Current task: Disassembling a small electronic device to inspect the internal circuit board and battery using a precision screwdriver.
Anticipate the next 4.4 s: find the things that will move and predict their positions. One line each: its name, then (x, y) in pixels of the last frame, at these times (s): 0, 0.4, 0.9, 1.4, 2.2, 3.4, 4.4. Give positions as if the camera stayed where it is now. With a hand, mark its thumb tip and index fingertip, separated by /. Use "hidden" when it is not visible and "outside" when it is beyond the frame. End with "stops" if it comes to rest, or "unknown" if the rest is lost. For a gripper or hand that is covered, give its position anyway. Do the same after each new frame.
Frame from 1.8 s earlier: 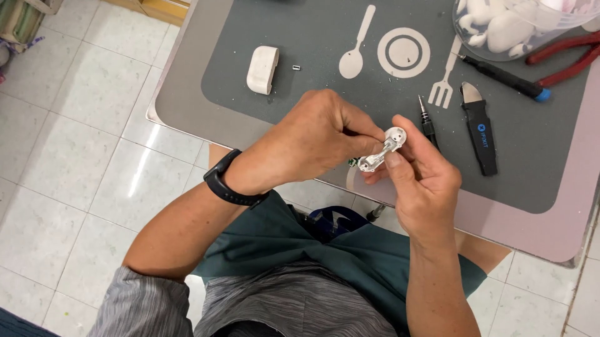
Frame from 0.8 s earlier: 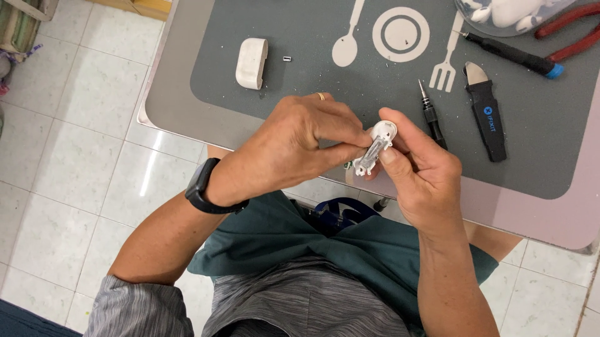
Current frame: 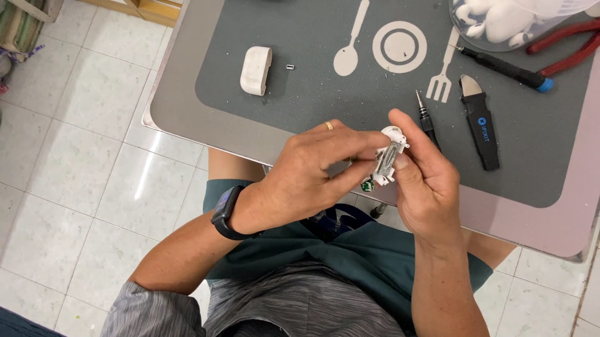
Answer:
white earbud case insert with attached circuit board and battery: (389, 154) (382, 148) (376, 148) (384, 150) (386, 156) (382, 161) (382, 162)
small silver metal bar: (387, 160) (377, 157) (365, 155) (383, 154) (390, 159) (379, 168) (376, 168)
left hand: (376, 160)/(391, 146) (381, 173)/(383, 151) (364, 159)/(349, 169) (392, 174)/(381, 141) (367, 195)/(369, 155) (368, 191)/(367, 168) (369, 176)/(359, 169)
right hand: (398, 155)/(397, 116) (389, 158)/(393, 121) (382, 158)/(387, 123) (391, 151)/(393, 120) (399, 156)/(396, 117) (394, 163)/(396, 124) (383, 172)/(395, 141)

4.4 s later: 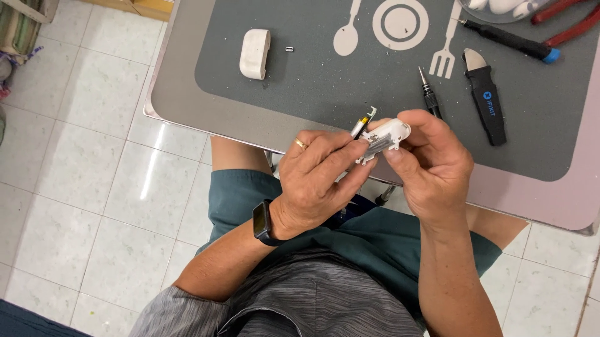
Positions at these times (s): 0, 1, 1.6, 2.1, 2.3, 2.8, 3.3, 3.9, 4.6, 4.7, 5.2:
white earbud case insert with attached circuit board and battery: (385, 139) (387, 137) (390, 134) (387, 131) (386, 132) (386, 136) (386, 137) (394, 131) (390, 133) (390, 134) (385, 134)
small silver metal bar: (379, 145) (387, 143) (392, 146) (381, 143) (378, 139) (366, 124) (362, 128) (377, 138) (372, 132) (369, 131) (344, 104)
left hand: (372, 153)/(362, 146) (381, 162)/(369, 144) (381, 145)/(376, 145) (375, 142)/(371, 145) (369, 146)/(374, 145) (356, 132)/(359, 141) (351, 132)/(354, 135) (371, 138)/(377, 122) (365, 135)/(355, 108) (364, 136)/(354, 108) (333, 111)/(345, 100)
right hand: (386, 149)/(398, 117) (387, 146)/(401, 104) (390, 147)/(400, 109) (388, 145)/(395, 107) (386, 145)/(392, 106) (392, 140)/(397, 104) (392, 141)/(395, 105) (391, 141)/(398, 103) stops

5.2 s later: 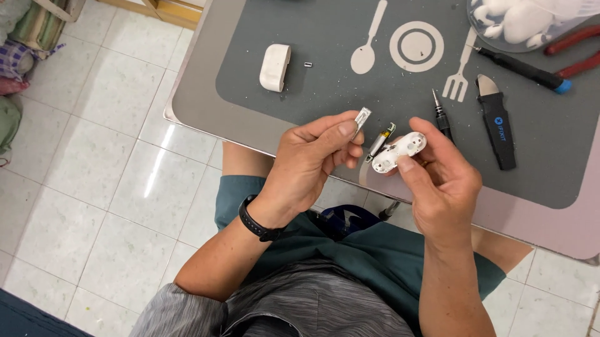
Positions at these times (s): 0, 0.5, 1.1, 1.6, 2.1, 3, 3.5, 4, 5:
white earbud case insert with attached circuit board and battery: (398, 152) (398, 151) (402, 152) (401, 152) (398, 155) (397, 162) (398, 170) (404, 140) (407, 140)
small silver metal bar: (361, 120) (326, 129) (395, 142) (395, 159) (393, 163) (400, 168) (403, 170) (404, 131) (407, 133)
left hand: (350, 127)/(361, 116) (339, 137)/(333, 136) (394, 149)/(406, 133) (396, 154)/(407, 142) (396, 158)/(407, 149) (402, 163)/(396, 182) (391, 165)/(407, 123) (387, 128)/(385, 128) (385, 137)/(393, 118)
right hand: (402, 159)/(414, 121) (402, 158)/(411, 121) (403, 159)/(415, 119) (400, 161)/(412, 121) (400, 164)/(411, 123) (400, 168)/(402, 128) (417, 165)/(401, 124) (447, 136)/(403, 121) (419, 148)/(411, 122)

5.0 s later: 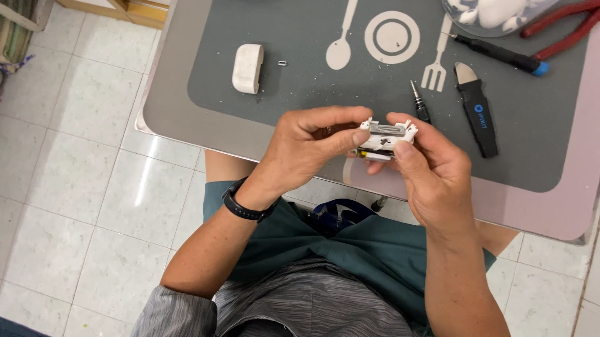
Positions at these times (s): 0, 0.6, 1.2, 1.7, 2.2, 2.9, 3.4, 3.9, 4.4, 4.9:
small silver metal bar: (386, 129) (395, 142) (385, 130) (387, 124) (382, 130) (374, 139) (370, 105) (366, 111) (337, 123) (316, 131)
left hand: (364, 136)/(371, 116) (373, 150)/(381, 135) (369, 136)/(374, 114) (362, 134)/(368, 103) (372, 136)/(378, 127) (367, 141)/(344, 153) (362, 116)/(377, 107) (349, 125)/(364, 92) (295, 109)/(306, 99) (305, 133)/(297, 139)
right hand: (399, 144)/(390, 117) (383, 143)/(386, 128) (401, 130)/(384, 123) (418, 140)/(399, 104) (399, 146)/(391, 121) (388, 152)/(377, 134) (405, 146)/(399, 124) (405, 148)/(404, 124) (411, 148)/(410, 124) (408, 151)/(413, 123)

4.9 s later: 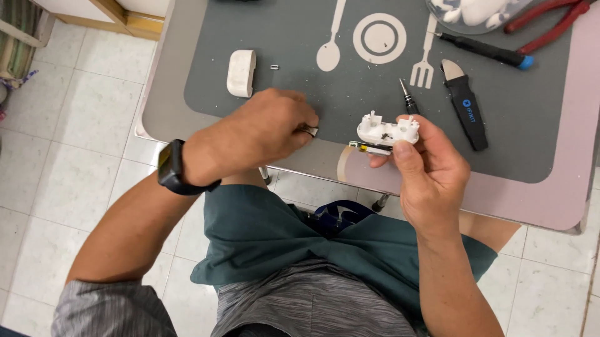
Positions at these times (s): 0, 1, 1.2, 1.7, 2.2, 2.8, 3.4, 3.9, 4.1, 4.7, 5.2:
white earbud case insert with attached circuit board and battery: (387, 131) (379, 148) (382, 148) (384, 143) (388, 147) (381, 139) (379, 134) (379, 134) (379, 134) (376, 134) (374, 133)
small silver metal bar: (310, 130) (369, 144) (377, 143) (382, 137) (383, 142) (379, 142) (378, 140) (377, 137) stops
left hand: (300, 132)/(292, 138) (371, 142)/(363, 139) (379, 138)/(355, 143) (358, 159)/(376, 125) (365, 151)/(365, 140) (365, 146)/(368, 133) (356, 142)/(363, 126) (358, 138)/(366, 125) (357, 138)/(365, 125) (356, 138)/(363, 124) (355, 139)/(362, 116)
right hand: (399, 144)/(403, 118) (379, 158)/(379, 130) (383, 158)/(381, 130) (398, 150)/(392, 122) (397, 156)/(390, 134) (392, 153)/(396, 116) (387, 147)/(397, 113) stops

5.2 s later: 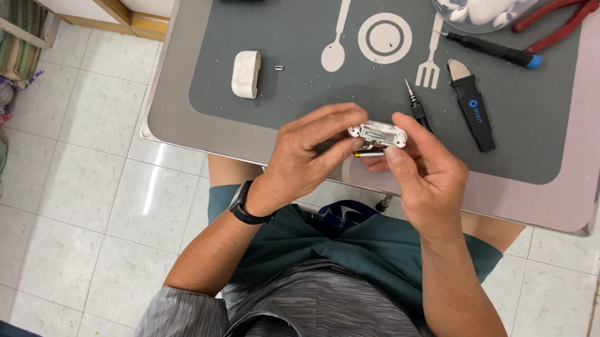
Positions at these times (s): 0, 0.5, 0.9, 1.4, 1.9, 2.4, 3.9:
white earbud case insert with attached circuit board and battery: (378, 135) (378, 136) (378, 135) (377, 133) (387, 126) stops
small silver metal bar: (378, 135) (378, 129) (378, 128) (377, 127) (391, 119) (393, 118) (386, 124)
left hand: (359, 141)/(365, 118) (352, 133)/(364, 111) (351, 131)/(363, 109) (352, 131)/(362, 112) (340, 123)/(351, 103) (358, 148)/(357, 114) (353, 128)/(352, 102)
right hand: (389, 151)/(398, 117) (396, 144)/(391, 118) (398, 144)/(392, 118) (405, 152)/(388, 118) (402, 137)/(388, 122) (402, 140)/(400, 116) (392, 147)/(406, 118)

